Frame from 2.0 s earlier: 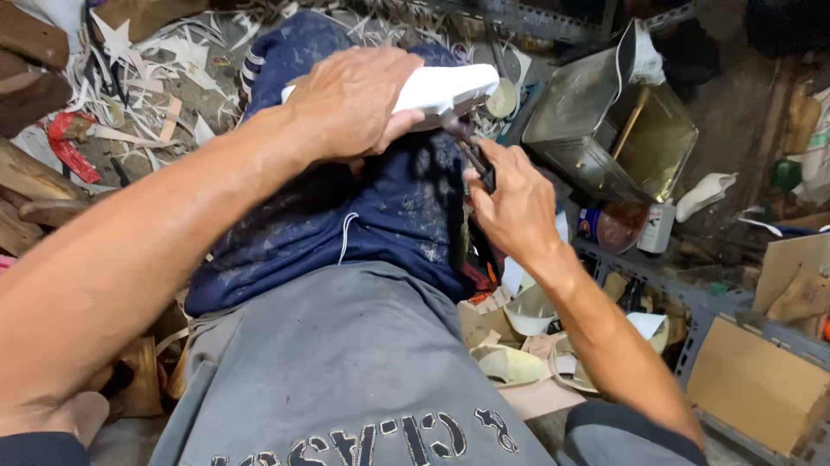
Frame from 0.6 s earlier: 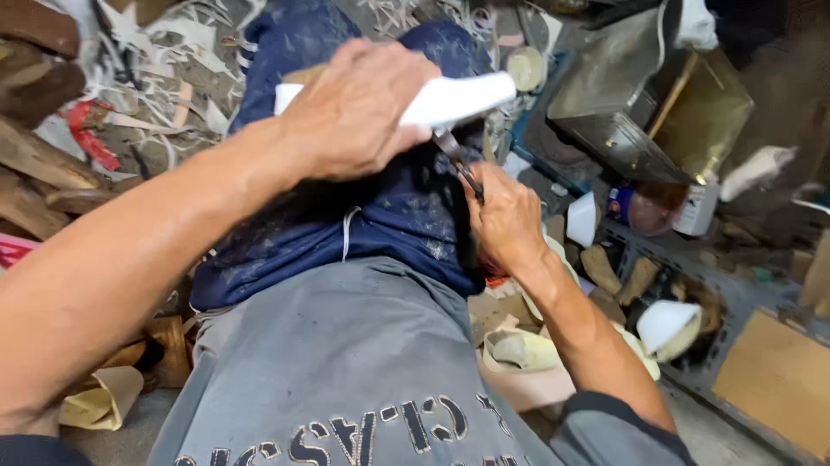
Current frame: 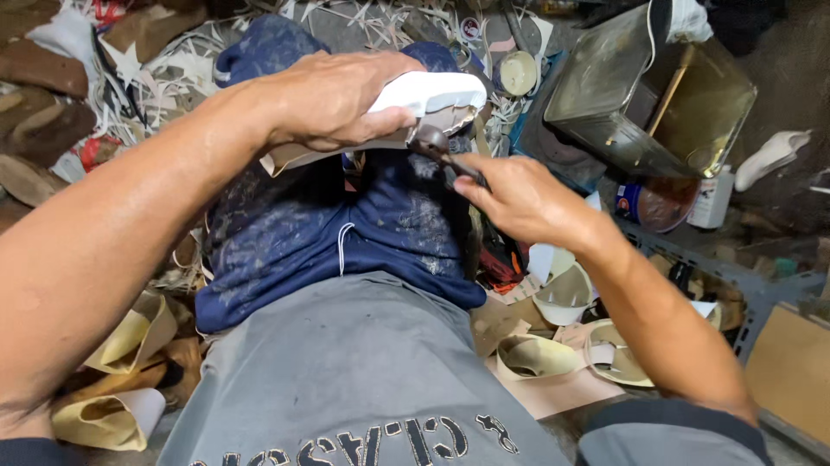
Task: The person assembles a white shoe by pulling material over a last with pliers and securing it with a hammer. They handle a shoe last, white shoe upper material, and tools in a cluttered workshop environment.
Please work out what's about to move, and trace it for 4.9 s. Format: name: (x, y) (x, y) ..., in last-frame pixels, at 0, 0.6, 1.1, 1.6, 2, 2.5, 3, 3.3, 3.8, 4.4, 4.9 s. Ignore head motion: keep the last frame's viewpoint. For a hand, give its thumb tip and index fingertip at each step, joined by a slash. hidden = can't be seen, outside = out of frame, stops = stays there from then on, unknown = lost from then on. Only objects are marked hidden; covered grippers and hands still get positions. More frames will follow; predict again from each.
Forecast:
white shoe on wooden last: (386, 114) (397, 110) (393, 122) (372, 113) (361, 99) (360, 113) (372, 116) (382, 113) (381, 114) (372, 150) (365, 149)
metal lasting pliers: (447, 157) (446, 164) (432, 212) (418, 259) stops
cobbler's hammer with wooden handle: hidden hidden hidden outside (578, 47) (488, 124) (538, 115) (458, 155) (382, 140) (533, 164) (513, 144)
left hand: (405, 116)/(425, 75) (406, 127)/(421, 94) (429, 143)/(421, 108) (412, 104)/(427, 72) (393, 104)/(424, 85) (401, 108)/(432, 87) (416, 88)/(434, 79) (404, 60)/(411, 71) (401, 56)/(412, 77) (372, 105)/(419, 66) (362, 100)/(410, 59)
right hand: (459, 186)/(452, 171) (456, 184)/(448, 166) (443, 251)/(448, 250) outside (543, 35)/(520, 38) (449, 100)/(446, 89) (502, 109)/(475, 165) (414, 144)/(428, 112) (336, 146)/(352, 134) (503, 176)/(495, 204) (476, 157)/(498, 189)

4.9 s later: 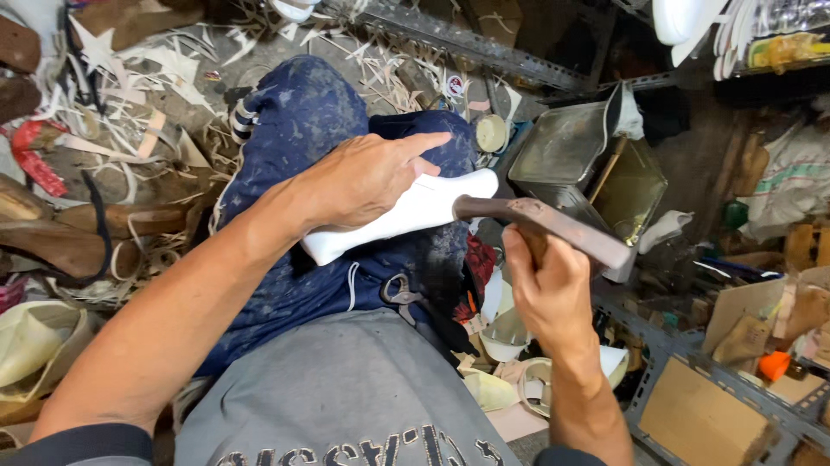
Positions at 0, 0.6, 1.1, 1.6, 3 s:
white shoe on wooden last: (399, 211) (399, 206) (381, 215) (392, 207) (405, 203)
cobbler's hammer with wooden handle: (537, 233) (519, 264) (539, 274) (439, 302) (439, 302)
left hand: (409, 170)/(452, 140) (370, 175)/(388, 128) (356, 209)/(332, 137) (353, 207)/(347, 159) (403, 219)/(382, 218)
right hand: (499, 235)/(512, 263) (493, 260)/(494, 236) (520, 280)/(499, 277) (426, 232)/(430, 199) (407, 219)/(411, 213)

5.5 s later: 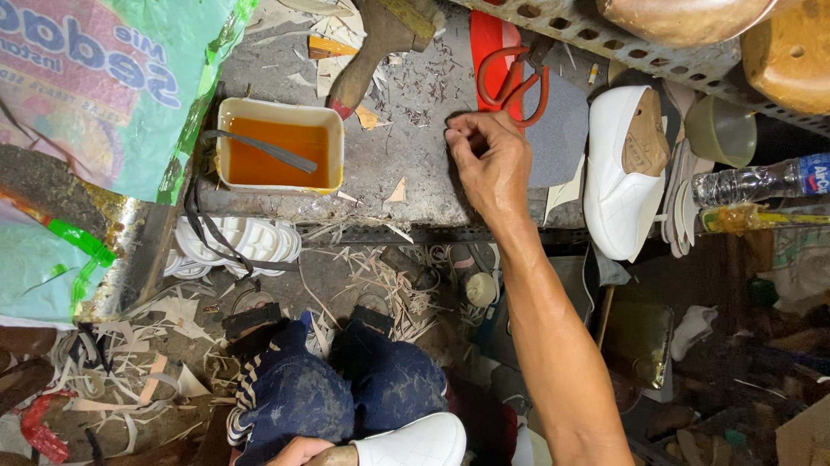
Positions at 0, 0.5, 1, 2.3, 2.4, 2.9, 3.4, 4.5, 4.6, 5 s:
white shoe on wooden last: hidden hidden (390, 449) outside outside outside outside outside outside outside
right hand: (451, 133)/(452, 127) (439, 124)/(428, 120) (448, 130)/(439, 125) (447, 116)/(447, 117) (453, 111)/(453, 119) outside outside outside outside outside

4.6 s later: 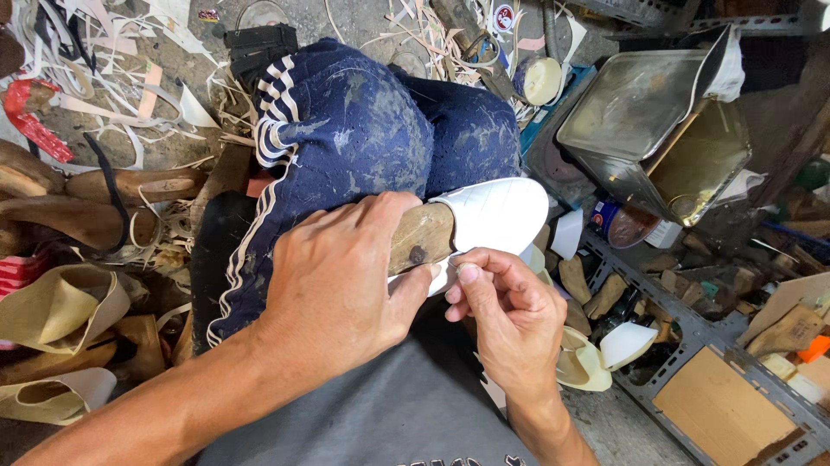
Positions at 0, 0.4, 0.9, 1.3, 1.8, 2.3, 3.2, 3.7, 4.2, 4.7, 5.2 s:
white shoe on wooden last: (447, 233) (442, 229) (433, 239) (435, 242) (430, 240) (429, 243) (418, 243) stops
cobbler's hammer with wooden handle: hidden hidden (486, 319) (642, 382) (513, 310) (523, 319) (525, 407) (501, 398) (564, 395) (530, 356) (454, 409)
small shoe tack: (451, 260) (442, 257) (440, 246) (442, 245) hidden hidden hidden hidden (433, 244) stops
left hand: (423, 271)/(415, 219) (421, 262)/(407, 205) (420, 249)/(399, 192) (420, 252)/(401, 194) (407, 250)/(402, 193) (409, 250)/(401, 191) (399, 233)/(391, 192) (395, 230)/(389, 194) (392, 229)/(387, 193) (396, 233)/(385, 191) (397, 224)/(394, 196)
right hand: (468, 264)/(456, 266) (457, 255)/(450, 255) (471, 334)/(485, 313) (642, 395)/(555, 360) (477, 314)/(492, 295) (484, 312)/(516, 277) (493, 364)/(503, 321) (469, 360)/(475, 311) (523, 350)/(534, 308) (496, 326)/(508, 284) (436, 371)/(442, 343)

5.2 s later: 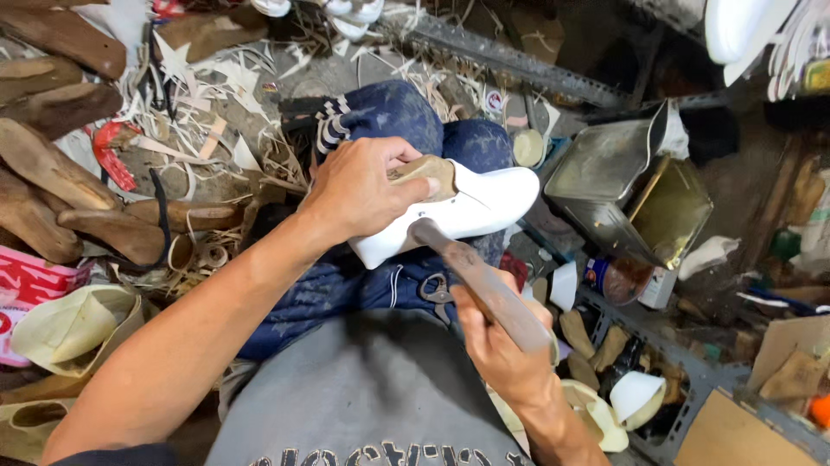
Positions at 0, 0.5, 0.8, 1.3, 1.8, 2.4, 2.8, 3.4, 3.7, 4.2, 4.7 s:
white shoe on wooden last: (438, 207) (432, 207) (435, 228) (518, 287) (553, 265) (452, 239) (488, 234) (488, 221) (477, 234) (462, 249) (457, 248)
metal lasting pliers: (441, 298) (441, 298) (441, 298) hidden hidden (504, 303) (555, 273) (567, 245) (559, 292) (578, 251) (538, 263)
cobbler's hammer with wooden handle: (480, 285) (668, 84) outside outside (671, 36) (671, 36) (671, 36) (671, 36) (671, 36) (671, 36) hidden
left hand: (429, 184)/(424, 173) (377, 272)/(352, 165) (407, 269)/(385, 206) (489, 338)/(490, 271) (553, 305)/(565, 211) (486, 182)/(481, 145) (494, 244)/(515, 186) (493, 245)/(514, 187) (501, 238)/(504, 154) (518, 176)/(510, 193) (505, 173)/(497, 192)
right hand: (460, 293)/(464, 272) (641, 116)/(650, 97) outside outside (532, 253)/(532, 271) (477, 325)/(470, 310) (531, 296)/(519, 300) (569, 267)/(561, 279) (551, 318)/(544, 301) (571, 275)/(540, 276) (535, 289)/(522, 268)

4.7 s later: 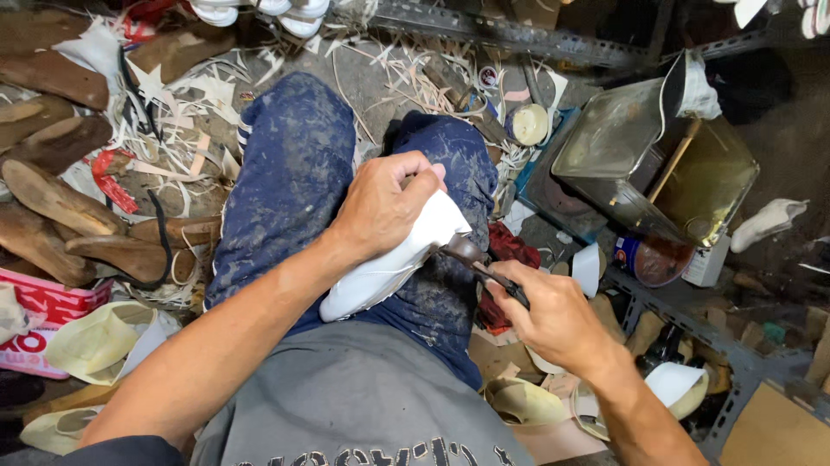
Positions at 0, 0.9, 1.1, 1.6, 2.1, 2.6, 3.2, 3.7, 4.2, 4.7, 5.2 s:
white shoe on wooden last: (396, 256) (414, 224) (408, 227) (409, 222) (409, 220) (413, 227) (418, 222) (421, 233) (420, 223) (423, 226) (415, 236)
metal lasting pliers: (482, 268) (441, 276) (441, 272) (451, 246) (453, 260) (466, 266) (479, 251) (471, 275) (478, 261) (478, 260) (463, 279)
left hand: (439, 169)/(438, 190) (428, 228)/(444, 183) (436, 234)/(446, 190) (427, 231)/(438, 186) (427, 227)/(437, 184) (432, 238)/(446, 197) (426, 229)/(443, 196) (434, 240)/(450, 211) (431, 235)/(445, 199) stops
right hand: (498, 292)/(483, 269) (542, 271)/(520, 235) (520, 301)/(504, 268) (533, 289)/(511, 241) (506, 310)/(491, 262) (504, 332)/(494, 274) (485, 289)/(479, 296) (500, 333)/(490, 281) (494, 306)/(475, 266) (485, 306)/(466, 264) (448, 300)/(422, 305)

